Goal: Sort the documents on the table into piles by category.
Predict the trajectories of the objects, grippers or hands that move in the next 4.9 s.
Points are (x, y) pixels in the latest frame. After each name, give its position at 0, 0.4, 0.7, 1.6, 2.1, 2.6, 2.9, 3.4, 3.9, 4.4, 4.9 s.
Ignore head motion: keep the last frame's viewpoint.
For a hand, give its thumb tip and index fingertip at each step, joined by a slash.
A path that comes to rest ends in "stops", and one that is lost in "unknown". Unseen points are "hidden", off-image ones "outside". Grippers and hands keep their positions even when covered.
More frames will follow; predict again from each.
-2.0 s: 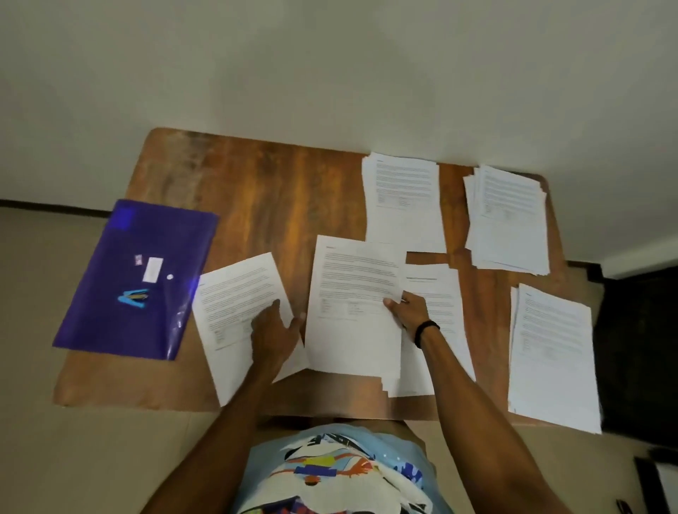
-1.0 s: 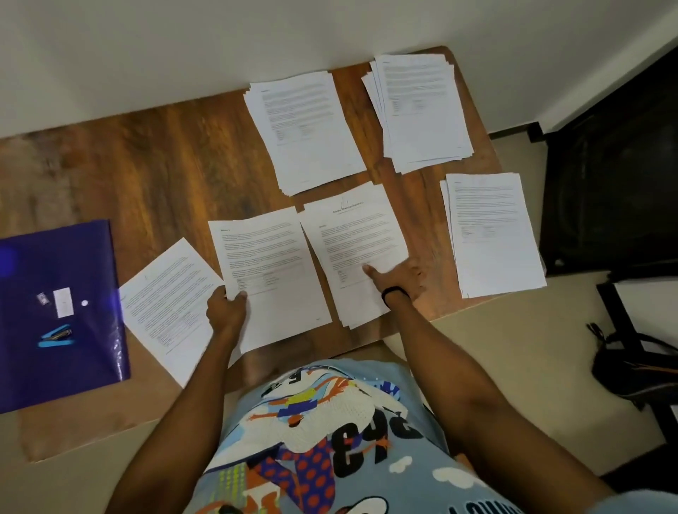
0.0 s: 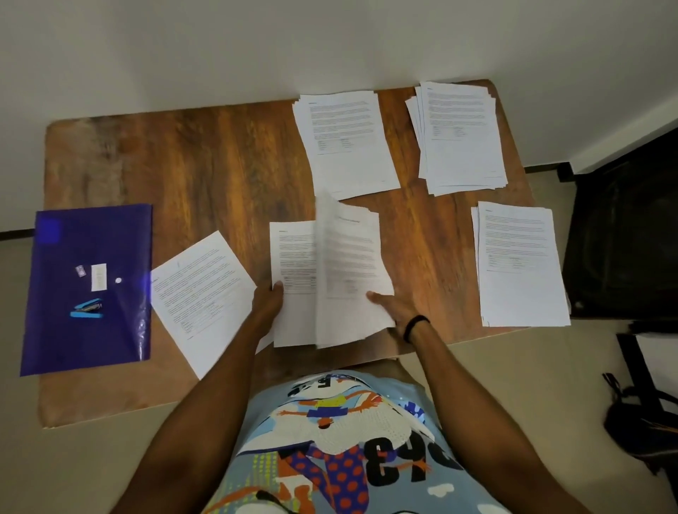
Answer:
printed paper stack with title page: (352, 273) (321, 279) (333, 265) (318, 248) (357, 260) (284, 287) (282, 284) (283, 285) (279, 286) (258, 241) (271, 238)
printed paper sheet: (209, 302) (209, 302) (209, 302) (215, 303) (282, 285) hidden hidden hidden hidden hidden hidden
left hand: (283, 278)/(287, 283) (298, 281)/(296, 279) (301, 275)/(293, 268) (222, 316)/(180, 313) (293, 301)/(257, 280) (233, 286)/(238, 291) (261, 300)/(237, 286) (262, 301)/(237, 286) (265, 301)/(238, 284) (233, 262)/(230, 246) unknown
right hand: (365, 297)/(368, 291) (342, 306)/(360, 296) (353, 274)/(374, 265) (345, 261)/(343, 250) (378, 278)/(377, 263) (314, 289)/(315, 282) (306, 287)/(323, 275) (303, 270)/(315, 272) (290, 281)/(296, 271) (296, 256)/(297, 239) (308, 252)/(309, 238)

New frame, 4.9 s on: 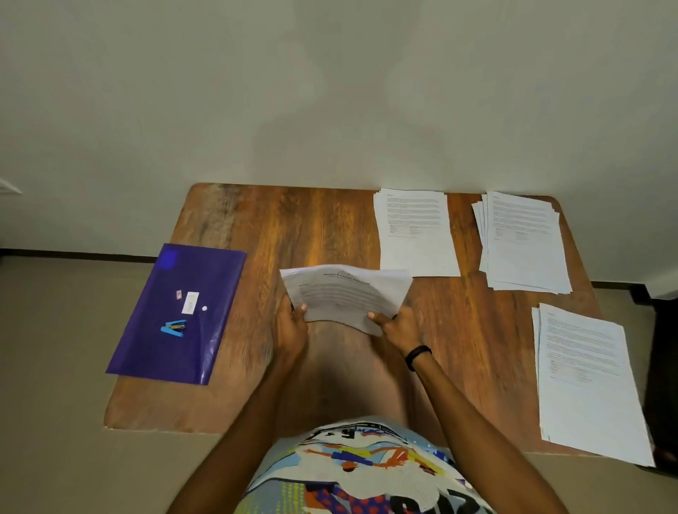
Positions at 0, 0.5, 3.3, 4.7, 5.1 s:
printed paper stack with title page: (345, 297) (343, 304) (346, 302) (353, 322) (352, 325)
right hand: (372, 316)/(375, 304) (367, 324)/(370, 312) (377, 315)/(381, 302) (378, 306)/(365, 295) (375, 308)/(362, 293)

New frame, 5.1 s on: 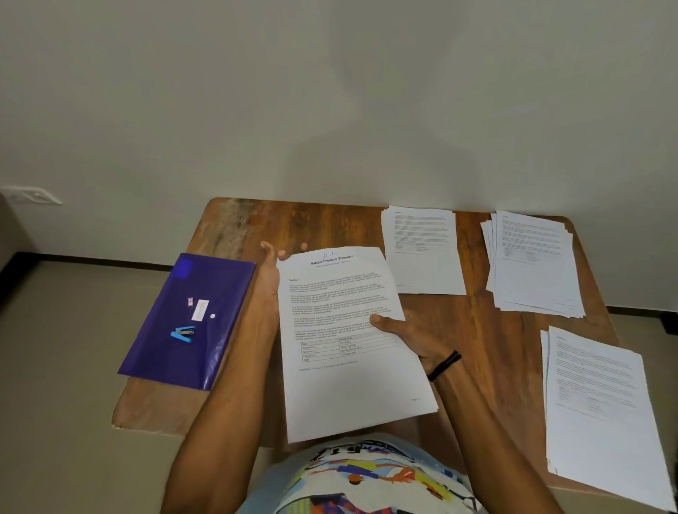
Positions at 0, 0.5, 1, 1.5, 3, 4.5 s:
printed paper stack with title page: (347, 337) (355, 329) (356, 330) (362, 346) (363, 326) (347, 309)
right hand: (369, 322)/(359, 306) (376, 319)/(369, 301) (378, 320)/(375, 300) (382, 331)/(374, 313) (418, 243)/(412, 234) (382, 329)/(383, 319)

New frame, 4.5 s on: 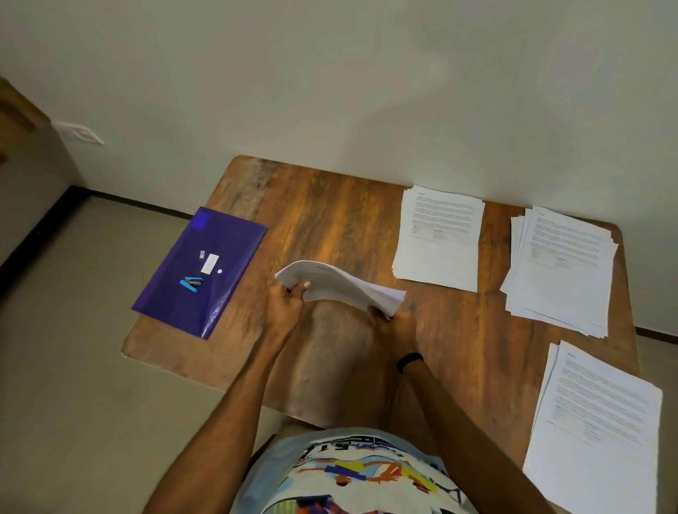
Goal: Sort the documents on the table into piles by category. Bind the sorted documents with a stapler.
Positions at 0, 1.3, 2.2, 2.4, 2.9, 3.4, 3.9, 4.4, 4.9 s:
printed paper stack with title page: (339, 286) (341, 295) (337, 294) (323, 299) (194, 293) (103, 297) (133, 279) (292, 241) (329, 283)
small blue stapler: (191, 283) (191, 283) (191, 283) (191, 283) (198, 273) (206, 262) (216, 248) (354, 249) (407, 230)
left hand: (305, 283)/(301, 275) (270, 196)/(293, 207) (302, 259)/(312, 253) (290, 262)/(296, 255) (153, 286)/(162, 293) (57, 299)/(66, 302) (87, 275)/(96, 278) (258, 214)/(254, 211) (335, 237)/(340, 233)
right hand: (372, 312)/(377, 302) (374, 313)/(363, 292) (359, 298)/(357, 282) (348, 306)/(346, 293) (278, 270)/(282, 283) (184, 294)/(189, 284) (228, 245)/(222, 243) (352, 236)/(356, 216) (386, 234)/(394, 211)

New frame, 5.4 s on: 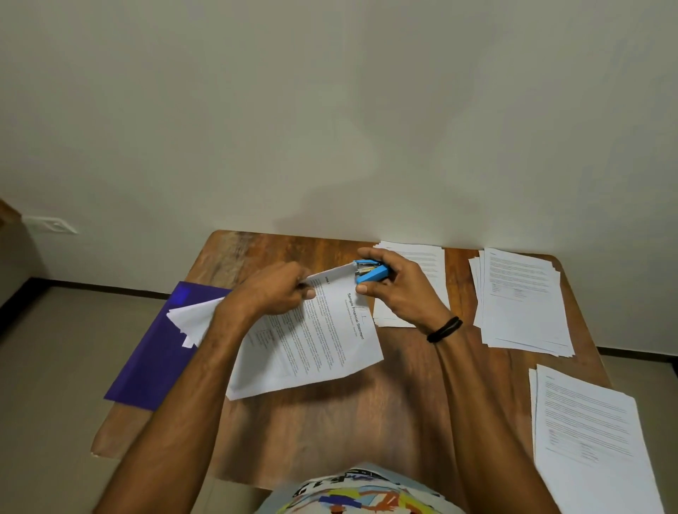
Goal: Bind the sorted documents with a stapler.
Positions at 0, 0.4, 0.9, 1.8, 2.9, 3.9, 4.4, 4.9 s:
printed paper stack with title page: (302, 334) (300, 330) (299, 332) (302, 338) (294, 345) (293, 271) stops
small blue stapler: (372, 271) (366, 271) (365, 274) (365, 273) hidden hidden hidden (382, 392)
left hand: (313, 289)/(311, 293) (315, 290)/(313, 290) (314, 293)/(313, 292) (314, 297)/(311, 295) (265, 310)/(267, 306) (275, 299)/(266, 280) (274, 306)/(269, 285) (300, 304)/(294, 291)
right hand: (359, 286)/(360, 254) (352, 285)/(351, 261) (353, 286)/(353, 264) (353, 281)/(355, 265) (361, 344)/(360, 370) (314, 296)/(315, 289) (307, 297)/(315, 289) (327, 298)/(327, 302)

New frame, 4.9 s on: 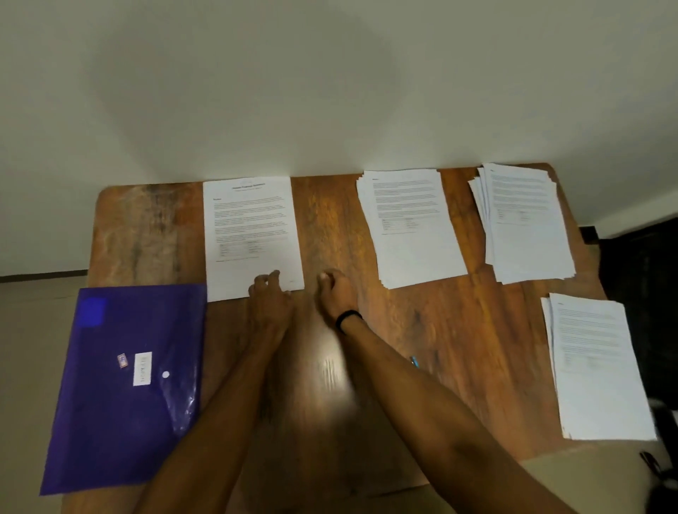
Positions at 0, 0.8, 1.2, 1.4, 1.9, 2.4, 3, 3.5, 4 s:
small blue stapler: (413, 361) (413, 361) hidden hidden hidden hidden (408, 328) (407, 261) (407, 267)
thick uneven stack of printed papers: (522, 223) (522, 223) (516, 224) (514, 224) (527, 226) (435, 288) (313, 406) (345, 393) (354, 385)
left hand: (292, 290)/(276, 271) (441, 311)/(431, 302) (510, 281)/(503, 255) (519, 285)/(510, 258) (528, 271)/(510, 254) (462, 300)/(434, 289) (321, 429)/(286, 405) (332, 414)/(311, 403) (346, 414)/(332, 400)
right hand: (326, 274)/(323, 276) (499, 288)/(493, 296) (537, 256)/(583, 264) (529, 257)/(575, 263) (539, 263)/(535, 257) (482, 339)/(468, 322) (410, 327)/(410, 321) (399, 265)/(417, 253) (389, 365)/(390, 363)

